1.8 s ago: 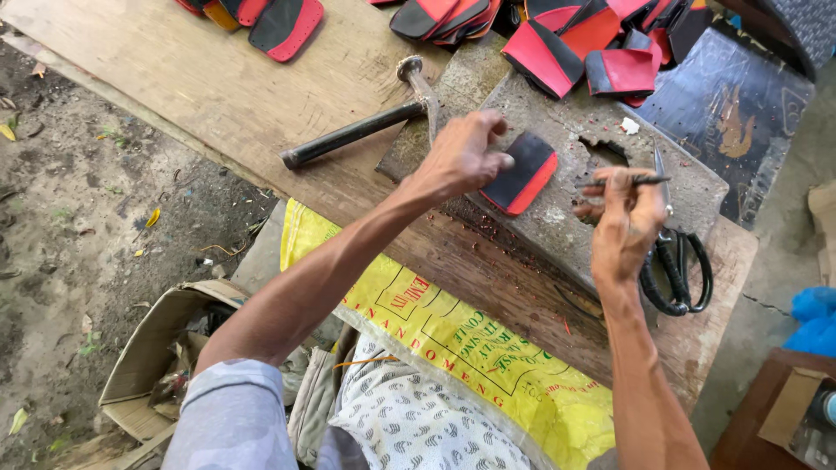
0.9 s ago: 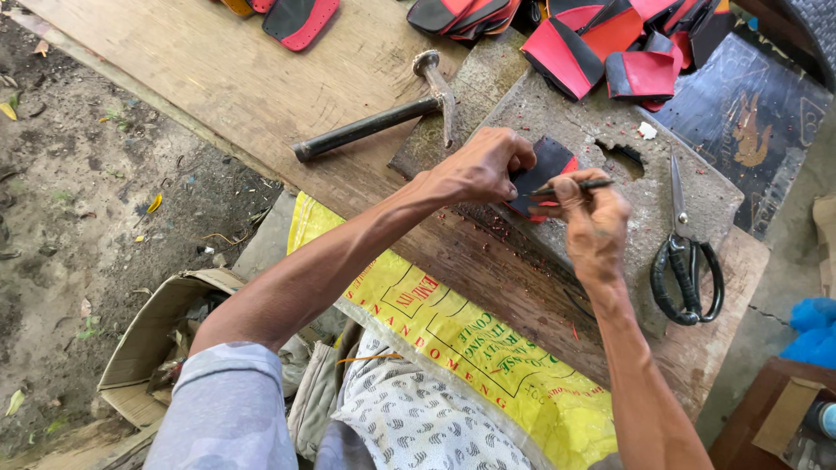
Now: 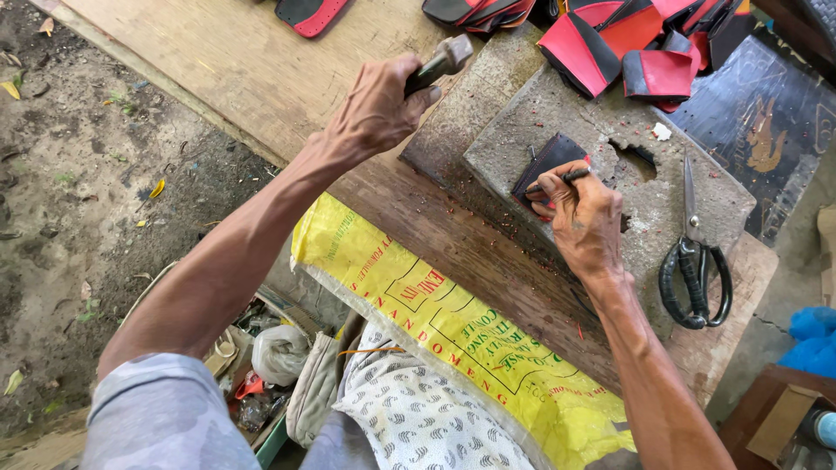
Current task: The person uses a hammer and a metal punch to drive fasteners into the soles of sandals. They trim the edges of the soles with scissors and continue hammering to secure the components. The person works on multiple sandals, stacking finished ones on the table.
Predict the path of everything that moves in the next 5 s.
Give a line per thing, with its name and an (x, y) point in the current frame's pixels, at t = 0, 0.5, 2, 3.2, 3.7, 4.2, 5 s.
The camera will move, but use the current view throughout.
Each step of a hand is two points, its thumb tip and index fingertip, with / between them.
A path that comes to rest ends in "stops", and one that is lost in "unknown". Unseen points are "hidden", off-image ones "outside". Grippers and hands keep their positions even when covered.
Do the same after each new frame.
claw hammer with dark handle: (421, 78) (547, 76) (582, 30) (540, 125) (628, 69) (560, 159) (702, 52)
black leather piece with red edge: (554, 170) (557, 162) (579, 168) (547, 176) (560, 172) (539, 208) (544, 204)
left hand: (434, 92)/(418, 90) (557, 116)/(526, 104) (631, 91)/(639, 46) (543, 149)/(515, 132) (654, 111)/(631, 70) (544, 172)/(517, 169) (682, 106)/(690, 48)
right hand: (547, 173)/(545, 182) (529, 172)/(536, 180) (546, 179)/(550, 187) (555, 180)/(552, 191) (538, 184)/(545, 193) (548, 184)/(549, 191) (552, 191)/(551, 195)

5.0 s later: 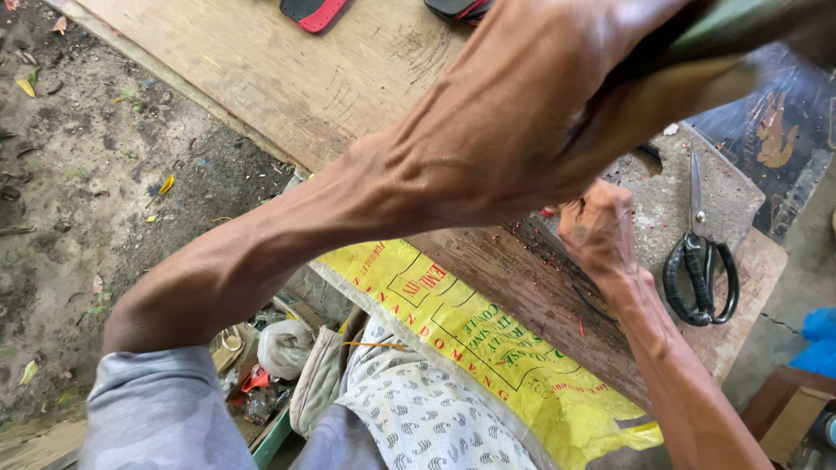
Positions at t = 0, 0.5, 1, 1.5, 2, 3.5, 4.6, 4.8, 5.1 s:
claw hammer with dark handle: (692, 39) (575, 139) (582, 122) (553, 176) (505, 149) (573, 113) (490, 125) (504, 117) (511, 125)
thin metal punch: hidden hidden (575, 188) (577, 184) (578, 179) hidden (630, 156) (636, 193) (574, 169)
black leather piece with red edge: (547, 201) (550, 199) (562, 180) (559, 170) (558, 159) hidden (549, 165) (553, 178) (546, 176)
left hand: (675, 95)/(682, 36) (560, 173)/(533, 162) (587, 144)/(556, 127) (537, 189)/(516, 192) (505, 170)/(483, 162) (571, 149)/(544, 131) (493, 151)/(496, 131) (514, 156)/(503, 122) (504, 157)/(506, 124)
right hand: (555, 187)/(554, 191) (562, 183)/(564, 191) (558, 187)/(557, 196) (568, 197)/(565, 199) (584, 169)/(571, 175) (542, 169)/(534, 170) (619, 144)/(616, 153) (623, 180)/(621, 186) (562, 161)/(557, 168)

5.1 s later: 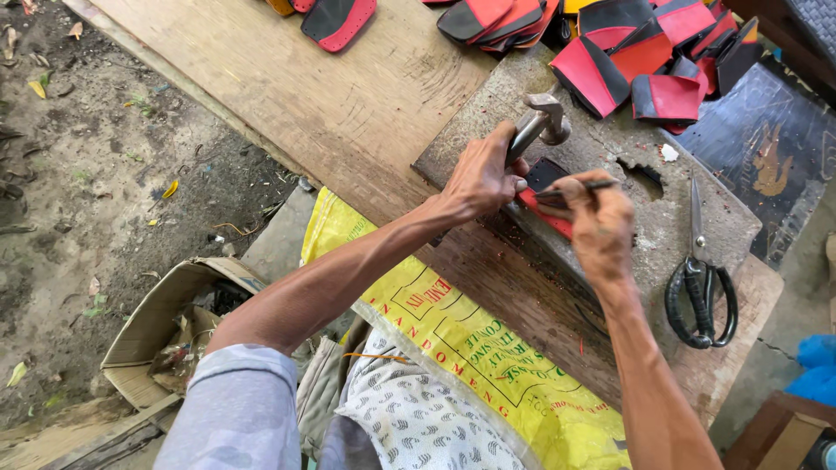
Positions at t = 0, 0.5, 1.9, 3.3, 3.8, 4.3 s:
claw hammer with dark handle: (517, 144) (512, 106) (541, 144) (602, 32) (520, 175) (509, 145)
thin metal punch: (577, 188) (561, 182) (571, 183) hidden (582, 189) (574, 193)
black leather piece with red edge: (550, 193) (543, 187) (545, 199) (542, 210) (550, 207) (547, 192)
left hand: (510, 173)/(512, 142) (523, 144)/(495, 117) (537, 169)/(512, 152) (590, 84)/(637, 31) (509, 187)/(488, 180) (502, 162)/(485, 164)
right hand: (566, 180)/(561, 186) (548, 175)/(545, 186) (557, 180)/(555, 178) (543, 183)/(550, 192) (572, 180)/(566, 188) (562, 190)/(560, 197)

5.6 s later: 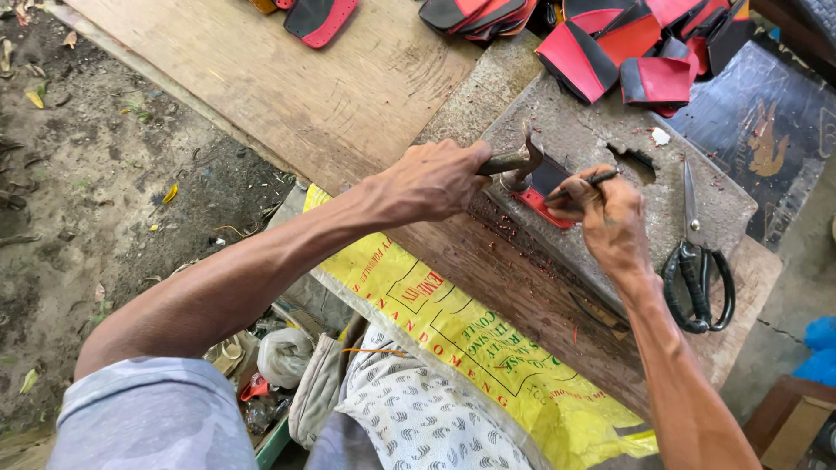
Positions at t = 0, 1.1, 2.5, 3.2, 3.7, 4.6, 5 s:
claw hammer with dark handle: (494, 164) (504, 114) (578, 148) (563, 130) (580, 111) (632, 119) (647, 91)
black leather piece with red edge: (549, 191) (540, 182) (541, 200) (545, 188) (545, 184) (557, 211) (550, 210)
left hand: (488, 179)/(476, 169) (504, 136)/(483, 131) (569, 147)/(548, 148) (556, 153)/(521, 143) (577, 137)/(541, 130) (627, 151)/(588, 145) (675, 107)/(659, 84)
right hand: (572, 177)/(566, 186) (559, 184)/(555, 189) (545, 182)/(554, 187) (564, 181)/(563, 191) (562, 184)/(559, 185) stops

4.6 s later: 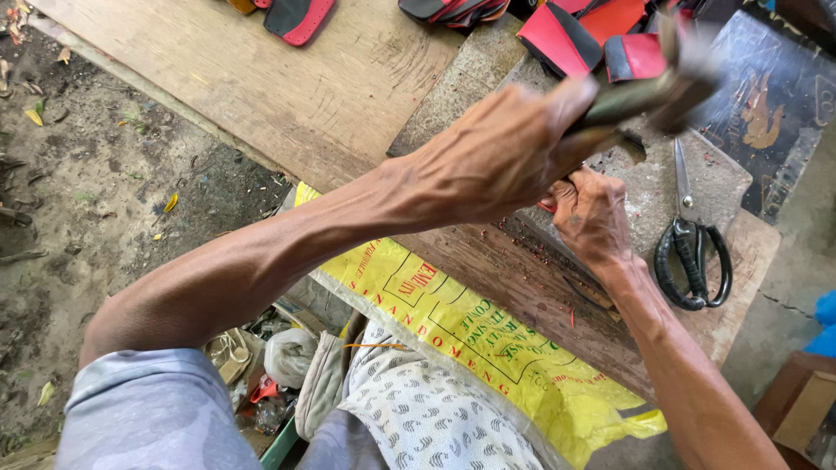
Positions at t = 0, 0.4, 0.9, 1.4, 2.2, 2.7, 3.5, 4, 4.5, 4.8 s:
claw hammer with dark handle: (607, 104) (615, 74) (631, 7) (490, 117) (424, 102) (424, 102) (424, 102) (424, 102) (424, 102) (435, 111)
thin metal punch: hidden hidden hidden (606, 167) (537, 137) (581, 189) (566, 187) (562, 189) (631, 100) hidden
black leather piece with red edge: (549, 202) (542, 201) (539, 189) (536, 175) (480, 141) outside outside outside stops
red, black and yellow leather piece: (559, 39) (559, 39) (559, 39) (559, 39) (559, 39) (559, 39) (559, 39) (559, 39) (559, 39) (573, 54)
left hand: (605, 137)/(568, 133) (644, 89)/(630, 67) (640, 67)/(636, 52) (492, 135)/(477, 125) (500, 130)/(500, 115) (312, 18)/outside outside outside outside (428, 130)/(424, 108)
right hand: (552, 175)/(554, 184) (554, 181)/(551, 188) (560, 184)/(562, 199) (599, 152)/(581, 174) (535, 162)/(556, 161) (559, 178)/(570, 168) (553, 173)/(558, 164) (552, 176)/(556, 166) (612, 92)/(620, 88) (571, 84)/(618, 45)

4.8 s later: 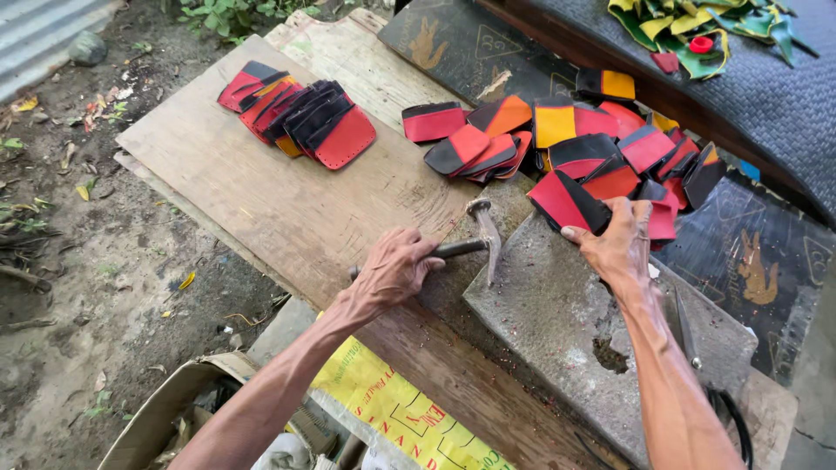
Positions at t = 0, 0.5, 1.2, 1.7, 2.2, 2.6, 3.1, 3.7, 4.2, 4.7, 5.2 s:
claw hammer with dark handle: (447, 251) (417, 228) stops
thin metal punch: hidden hidden hidden (591, 358) (618, 363) (617, 345) (594, 347) (555, 370) stops
red, black and yellow leather piece: (568, 205) (553, 276) (549, 309) (563, 312) (533, 281) (558, 301) (530, 294) (501, 283) (492, 273) (507, 274) (508, 293)
black-handled scissors: (700, 385) (700, 385) (700, 385) (700, 385) (700, 385) (700, 385) (700, 385) (700, 385) (678, 365) (657, 413) (543, 399)
left hand: (439, 264)/(437, 244) (542, 258)/(536, 242) (541, 290)/(543, 272) (536, 320)/(550, 280) (539, 300)/(535, 279) (521, 311)/(532, 287) (535, 308)/(531, 285) (522, 296)/(510, 271) (512, 290)/(501, 271) (535, 288)/(519, 266) (539, 308)/(524, 283)
right hand: (567, 228)/(606, 202) (584, 302)/(569, 298) (557, 336)/(560, 326) (584, 327)/(592, 319) (597, 325)/(593, 311) (599, 322)/(596, 311) (575, 318)/(577, 310) (550, 359)/(559, 333) (688, 429)/(722, 403) outside/(616, 446) (501, 423)/(507, 421)

